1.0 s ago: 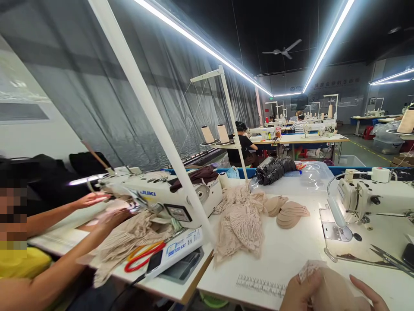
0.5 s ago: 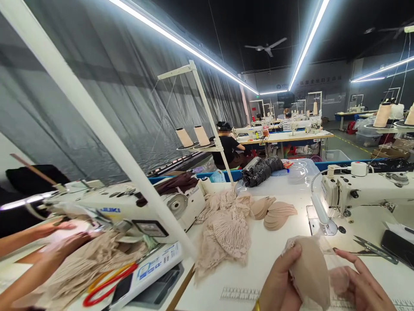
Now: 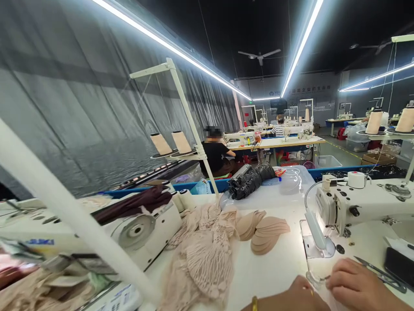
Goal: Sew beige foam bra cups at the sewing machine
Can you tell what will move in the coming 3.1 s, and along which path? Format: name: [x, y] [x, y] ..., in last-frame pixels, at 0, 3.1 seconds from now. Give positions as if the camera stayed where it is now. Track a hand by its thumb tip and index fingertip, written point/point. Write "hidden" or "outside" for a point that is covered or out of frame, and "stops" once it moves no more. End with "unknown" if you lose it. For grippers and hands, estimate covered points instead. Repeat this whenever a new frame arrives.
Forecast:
beige foam bra cup with lace fabric: [325, 299] [328, 263]
left hand: outside [320, 292]/[321, 290]
right hand: [331, 289]/[327, 301] [336, 267]/[329, 272]

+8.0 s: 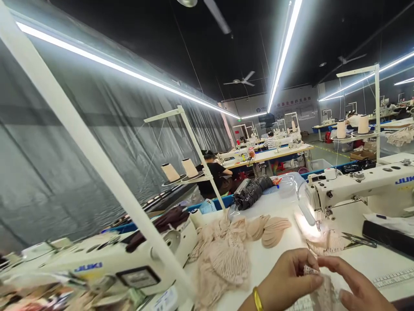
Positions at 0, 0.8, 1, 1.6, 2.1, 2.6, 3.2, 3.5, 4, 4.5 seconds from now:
beige lace-covered bra cup: [322, 294] [312, 260] [311, 260] [309, 259] [308, 260] [309, 261] [310, 257] [310, 257] [311, 257] [312, 261]
left hand: [329, 284]/[315, 277] [315, 245]/[310, 247] [314, 244]/[311, 247] [308, 243]/[306, 249] [310, 242]/[308, 251] [312, 245]/[310, 251] [309, 245]/[309, 246] [307, 244]/[306, 251] [311, 247]/[311, 246] [309, 247]/[310, 248]
right hand: [336, 292]/[319, 264] [316, 247]/[319, 255] [317, 248]/[319, 256] [315, 246]/[316, 257] [313, 251]/[313, 256] [313, 248]/[315, 260] [317, 242]/[319, 256] stops

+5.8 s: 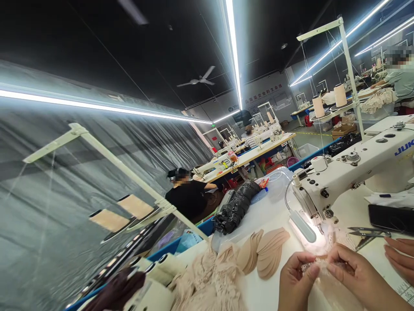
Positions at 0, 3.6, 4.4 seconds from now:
left hand: [318, 267]/[314, 262] [316, 262]/[312, 270] [311, 261]/[310, 267]
right hand: [326, 260]/[331, 274] [333, 276]/[343, 290] [335, 272]/[339, 284]

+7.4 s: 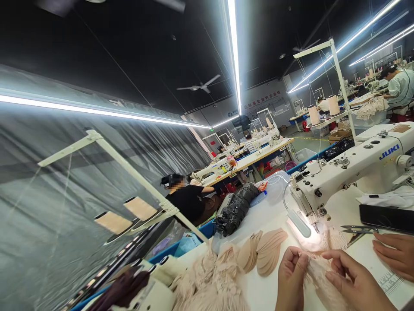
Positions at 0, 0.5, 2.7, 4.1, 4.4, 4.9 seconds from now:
beige lace-covered bra cup: [320, 282] [320, 282] [320, 280] [328, 277] [347, 291] [350, 279]
left hand: [304, 255]/[304, 259] [302, 254]/[303, 259] [304, 254]/[304, 260] [313, 260]/[314, 263] [331, 295]/[340, 296] unknown

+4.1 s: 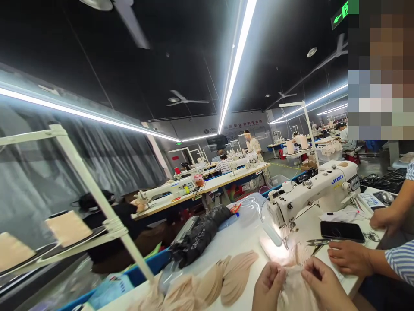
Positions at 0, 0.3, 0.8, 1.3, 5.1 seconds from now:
beige lace-covered bra cup: [295, 289] [311, 299] [314, 288] [316, 278] hidden
left hand: [284, 270]/[284, 277] [297, 293]/[303, 293] unknown
right hand: [300, 271]/[305, 279] [309, 266]/[309, 272] [317, 265]/[316, 266] [317, 262]/[314, 262] [315, 265]/[315, 275]

